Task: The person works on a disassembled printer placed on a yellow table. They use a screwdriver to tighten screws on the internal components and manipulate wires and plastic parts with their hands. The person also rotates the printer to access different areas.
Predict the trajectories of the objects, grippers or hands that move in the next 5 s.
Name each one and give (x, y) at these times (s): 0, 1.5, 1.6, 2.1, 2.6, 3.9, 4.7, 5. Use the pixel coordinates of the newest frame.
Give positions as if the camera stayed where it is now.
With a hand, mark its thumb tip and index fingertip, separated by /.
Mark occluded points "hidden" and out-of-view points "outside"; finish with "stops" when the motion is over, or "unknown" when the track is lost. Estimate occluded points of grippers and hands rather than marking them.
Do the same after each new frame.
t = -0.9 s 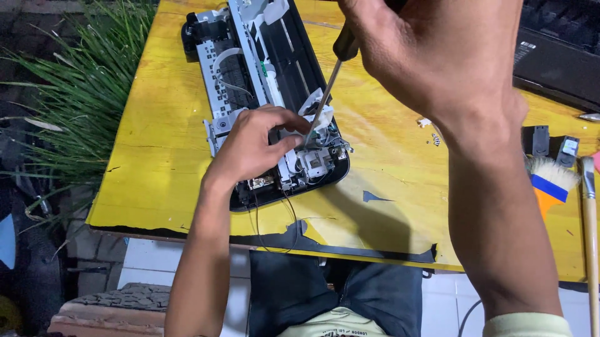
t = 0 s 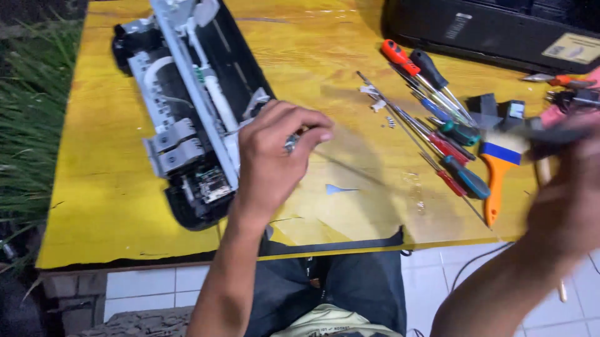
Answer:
disassembled printer chassis: (202, 110) (202, 110) (202, 110) (202, 110) (206, 109) (206, 110) (216, 107) (214, 108)
long black-handled screwdriver: (511, 137) (383, 197) (378, 189) stops
left hand: (337, 130)/(335, 125) (229, 222)/(186, 213) (226, 219)/(161, 211) (212, 221)/(162, 212) (189, 220)/(168, 209) (116, 174)/(110, 157) (114, 156)/(108, 139) (90, 209)/(77, 194)
right hand: (580, 142)/(564, 142) (397, 194)/(402, 183) (337, 176)/(344, 156) (317, 178)/(321, 156) (324, 124)/(320, 122) (257, 166)/(265, 167) (249, 178)/(256, 181) (264, 186)/(267, 199)

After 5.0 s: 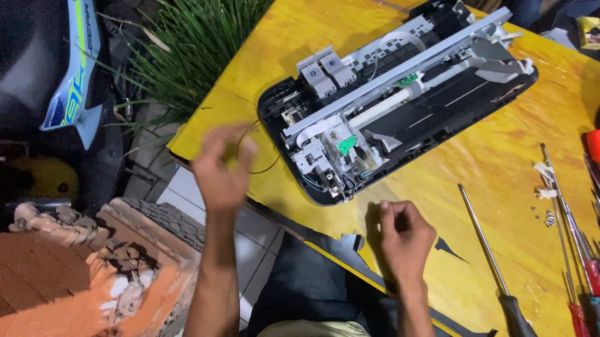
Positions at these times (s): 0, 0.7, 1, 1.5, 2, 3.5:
left hand: (255, 138)/(251, 119) (314, 170)/(302, 152) (315, 170)/(302, 150) (318, 174)/(311, 152) (314, 174)/(305, 149) (445, 266)/(458, 239)
right hand: (387, 202)/(382, 216) (373, 208)/(373, 215) (372, 208)/(374, 215) (370, 208)/(372, 216) (372, 205)/(372, 218) (516, 257)/(545, 244)

